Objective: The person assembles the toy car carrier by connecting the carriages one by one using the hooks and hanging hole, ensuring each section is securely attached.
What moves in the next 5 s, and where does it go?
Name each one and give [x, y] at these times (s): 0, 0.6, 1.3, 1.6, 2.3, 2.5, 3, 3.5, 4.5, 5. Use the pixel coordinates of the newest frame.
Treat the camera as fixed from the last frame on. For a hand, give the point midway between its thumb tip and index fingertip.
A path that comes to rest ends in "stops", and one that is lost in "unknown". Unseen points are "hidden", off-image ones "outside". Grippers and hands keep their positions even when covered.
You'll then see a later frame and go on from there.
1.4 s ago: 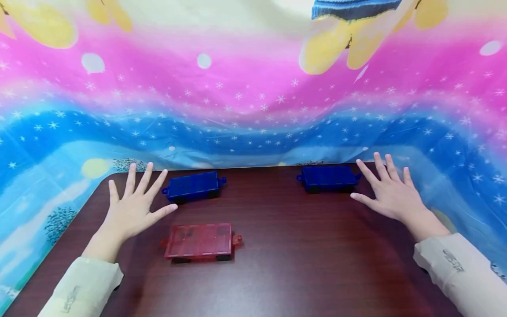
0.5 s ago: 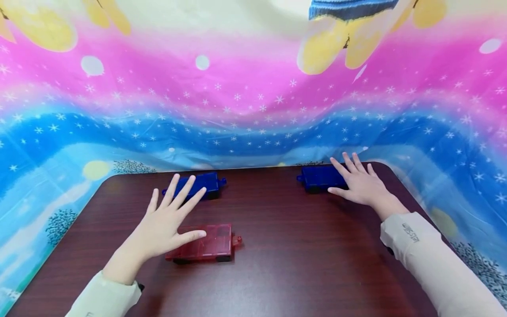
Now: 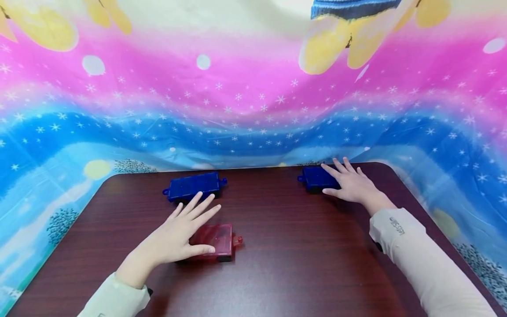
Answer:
blue translucent toy carriage: [326, 178] [326, 178] [328, 180] [330, 182] [330, 187] [327, 187] [315, 192] [306, 203] [290, 227] [284, 231]
red translucent toy carriage: [200, 242] [200, 242] [201, 242] [201, 243] [203, 242] [203, 241] [204, 241] [205, 241] [209, 240] [211, 240]
left hand: [219, 228] [221, 242] [219, 243] [219, 243] [221, 243] [221, 242] [221, 242] [223, 242] [227, 241] [228, 241]
right hand: [325, 177] [327, 180] [330, 182] [331, 184] [332, 188] [328, 188] [317, 195] [307, 206] [292, 230] [285, 234]

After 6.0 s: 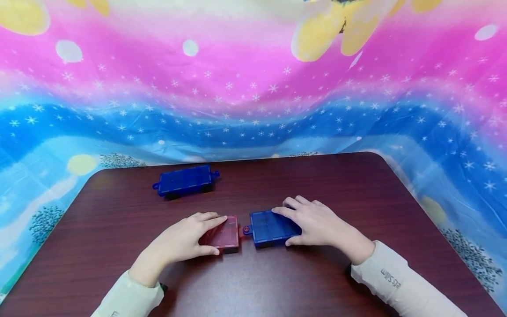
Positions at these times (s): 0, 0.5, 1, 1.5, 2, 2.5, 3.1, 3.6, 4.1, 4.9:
blue translucent toy carriage: [185, 180] [185, 180] [185, 180] [185, 180] [185, 180] [187, 180] [187, 181] [183, 181] [170, 189] [140, 217]
left hand: [225, 235] [227, 235] [225, 234] [192, 206] [187, 180] [189, 178] [190, 179] [185, 182] [173, 189] [140, 219]
right hand: [280, 228] [282, 229] [281, 224] [252, 217] [226, 226] [215, 235] [215, 237] [217, 235] [218, 235] [221, 234]

